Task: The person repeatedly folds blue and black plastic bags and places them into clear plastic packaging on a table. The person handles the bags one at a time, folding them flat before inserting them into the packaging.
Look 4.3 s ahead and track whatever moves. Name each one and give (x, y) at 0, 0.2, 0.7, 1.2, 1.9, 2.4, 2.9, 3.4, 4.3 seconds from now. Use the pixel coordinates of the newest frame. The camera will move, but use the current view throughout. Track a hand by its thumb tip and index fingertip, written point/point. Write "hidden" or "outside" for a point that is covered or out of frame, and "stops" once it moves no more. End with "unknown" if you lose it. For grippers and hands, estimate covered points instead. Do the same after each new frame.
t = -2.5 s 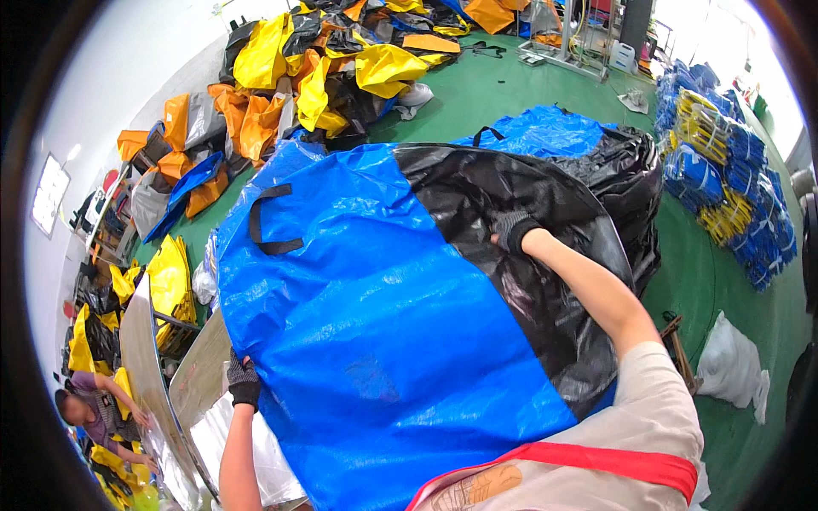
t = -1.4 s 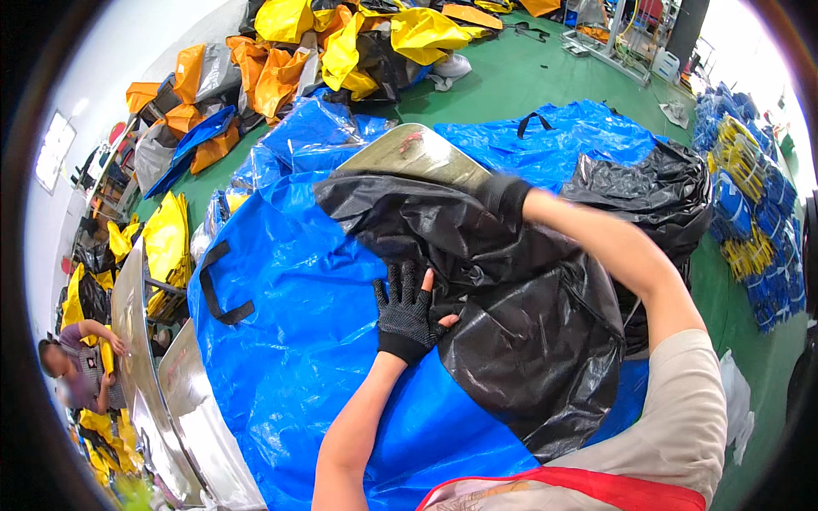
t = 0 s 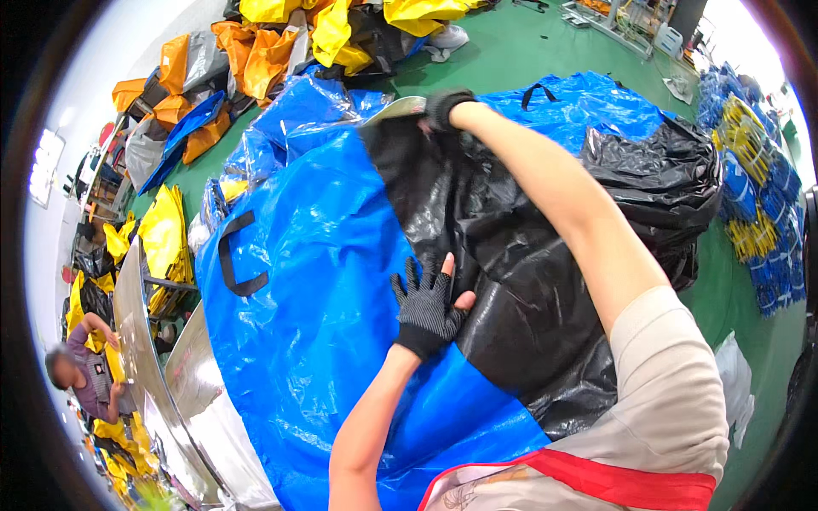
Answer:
blue and black plastic bag: (409, 307) (400, 294) (412, 364) (428, 374) (447, 354) (451, 381) (425, 367) (401, 365) (445, 339)
left hand: (480, 307)/(457, 259) (473, 285)/(450, 236) (290, 463)/(263, 456) (251, 480)/(238, 474) (351, 407)/(319, 380) (440, 382)/(424, 330) (371, 438)/(351, 405) (306, 487)/(285, 492) (342, 399)/(311, 374)
right hand: (401, 111)/(404, 91) (383, 147)/(360, 122) (566, 318)/(540, 302) (574, 345)/(558, 341) (520, 282)/(519, 229) (559, 406)/(552, 394) (440, 281)/(440, 266) (451, 251)/(452, 234) (460, 281)/(462, 252)

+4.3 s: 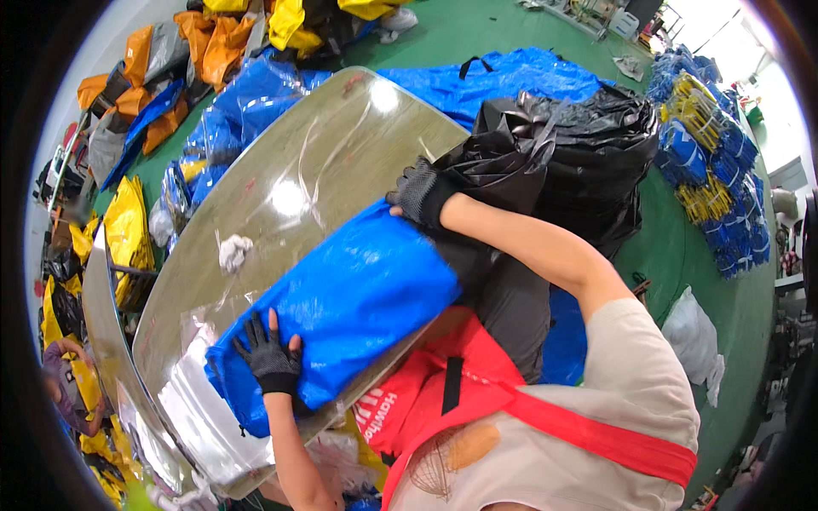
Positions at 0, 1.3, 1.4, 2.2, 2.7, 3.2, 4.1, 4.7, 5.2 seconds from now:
blue and black plastic bag: (383, 275) (337, 303) (321, 296) (309, 304) (308, 310) (302, 311) (351, 280) (403, 338) (381, 229)
left hand: (292, 343)/(263, 319) (426, 252)/(409, 219) (415, 282)/(406, 251) (332, 306)/(304, 271) (290, 319)/(257, 301) (204, 403)/(211, 387) (370, 213)/(351, 193) (328, 279)/(350, 256) (305, 253)/(298, 249)
right hand: (395, 218)/(396, 194) (406, 293)/(397, 281) (395, 321)/(382, 307) (377, 318)/(361, 308) (392, 285)/(387, 249) (290, 327)/(279, 299) (408, 294)/(398, 273) (450, 276)/(435, 267) (447, 249)/(438, 230)

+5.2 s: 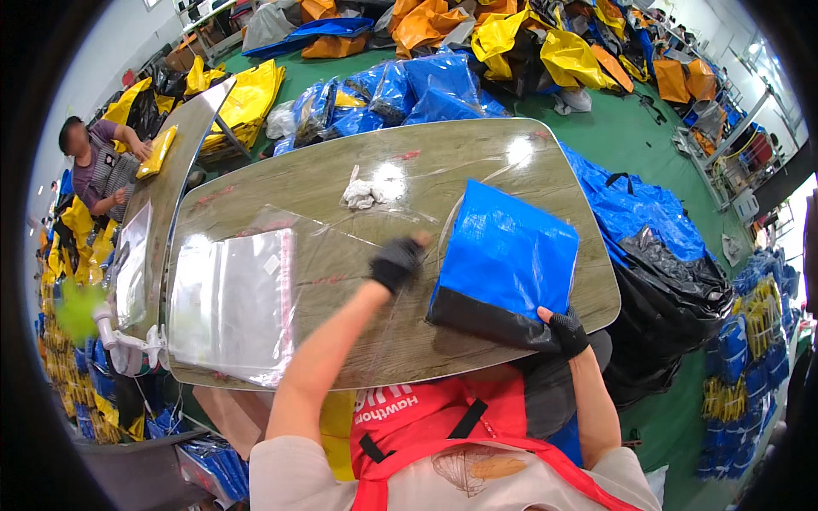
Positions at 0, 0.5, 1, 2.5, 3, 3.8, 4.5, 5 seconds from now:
blue and black plastic bag: (505, 266) (476, 338) (469, 340) (383, 370) (407, 367) (420, 373) (422, 366) (427, 367)
clear plastic packaging sleeve: (343, 275) (315, 294) (301, 315) (375, 271) (390, 285) (455, 294) (467, 303) (447, 321)
left hand: (432, 239)/(423, 231) (366, 333)/(357, 310) (345, 317)/(347, 299) (324, 395)/(326, 367) (332, 355)/(340, 346) (353, 370)/(363, 342) (363, 323)/(382, 325) (374, 401)/(359, 376)
right hand: (546, 315)/(544, 297) (539, 357)/(532, 333) (531, 344)/(524, 323) (449, 355)/(445, 342) (477, 347)/(473, 339) (465, 397)/(479, 359) (456, 415)/(471, 368) (485, 405)/(499, 414)

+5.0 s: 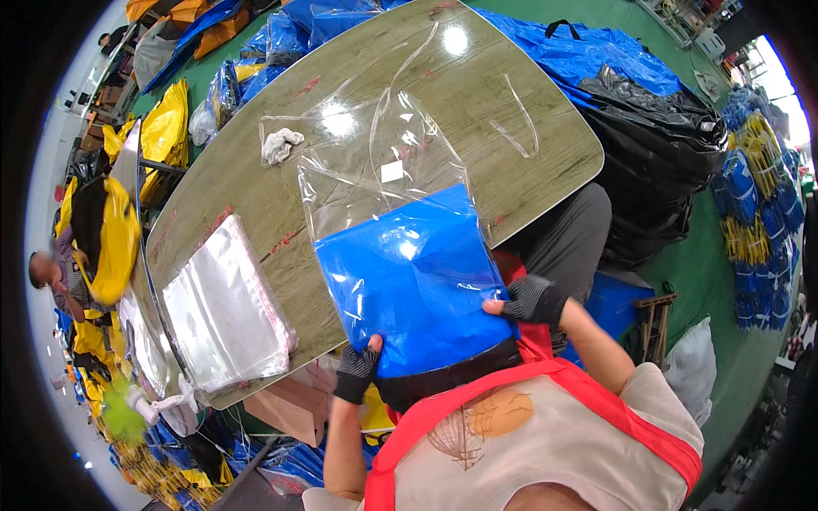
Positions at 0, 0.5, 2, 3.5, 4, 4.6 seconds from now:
blue and black plastic bag: (415, 287) (422, 293) (378, 224) (440, 426) (410, 296) (406, 269)
clear plastic packaging sleeve: (396, 236) (410, 258) (372, 224) (439, 430) (400, 274) (395, 244)
left hand: (379, 344)/(360, 323) (375, 345)/(381, 321) (499, 252)/(488, 183) (106, 352)/(126, 296) (283, 183)/(308, 183) (290, 192)/(306, 184)
right hand: (489, 308)/(511, 311) (485, 332)/(479, 311) (485, 231)/(485, 199) unknown

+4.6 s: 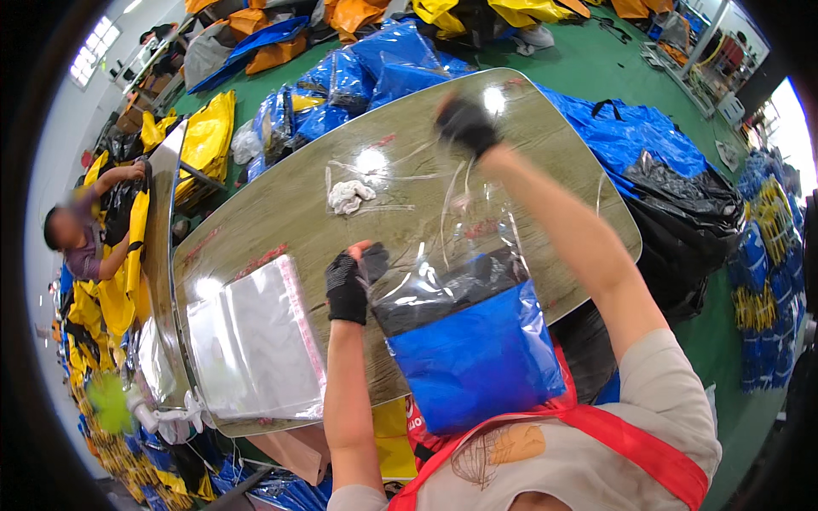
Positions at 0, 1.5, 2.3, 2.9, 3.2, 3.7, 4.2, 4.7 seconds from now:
blue and black plastic bag: (470, 342) (396, 265) hidden hidden hidden (388, 60) stops
clear plastic packaging sleeve: (463, 319) (396, 265) hidden hidden hidden (388, 60) stops
blue and black plastic bag: (639, 153) (664, 159) (588, 236) (470, 218) (517, 243) (521, 255) (484, 322) (507, 346)
left hand: (353, 249)/(366, 243) (310, 215)/(324, 198) (364, 133)/(364, 133) (219, 279)/(215, 276) (374, 268)/(359, 236) (525, 293)/(524, 243) (267, 337)/(246, 310) (295, 316)/(278, 273)
right hand: (428, 146)/(432, 141) (603, 176)/(612, 151) (538, 403)/(527, 391) (593, 258)/(598, 232) (565, 147)/(583, 85) (579, 162)/(565, 136) (592, 325)/(574, 323) (591, 338)/(591, 298)

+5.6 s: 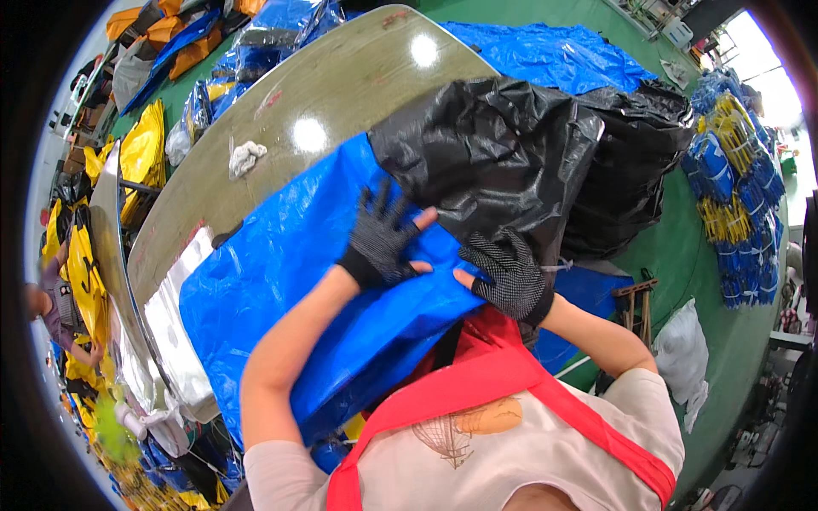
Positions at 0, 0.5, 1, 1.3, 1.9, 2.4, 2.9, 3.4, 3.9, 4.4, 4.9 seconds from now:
blue and black plastic bag: (403, 243) (385, 212) (371, 214) (384, 223) (395, 200) (379, 198) (327, 240) (326, 241) (319, 247) (340, 225) (376, 198)
left hand: (425, 263)/(425, 215) (259, 336)/(235, 289) (220, 426)/(194, 382) (239, 340)/(235, 351) (398, 216)/(377, 183) (444, 161)/(408, 133) (431, 188)/(420, 157) (362, 253)/(340, 210) (252, 290)/(218, 291) (269, 238)/(247, 200) (410, 206)/(406, 160)
right hand: (468, 279)/(456, 262) (448, 160)/(459, 159) (449, 162)/(462, 158) (444, 170)/(463, 165) (507, 158)/(493, 120) (514, 124)/(529, 103) (410, 212)/(406, 161) (386, 267)/(362, 233) (333, 283)/(304, 244) (303, 257)/(293, 227) (355, 322)/(343, 282)

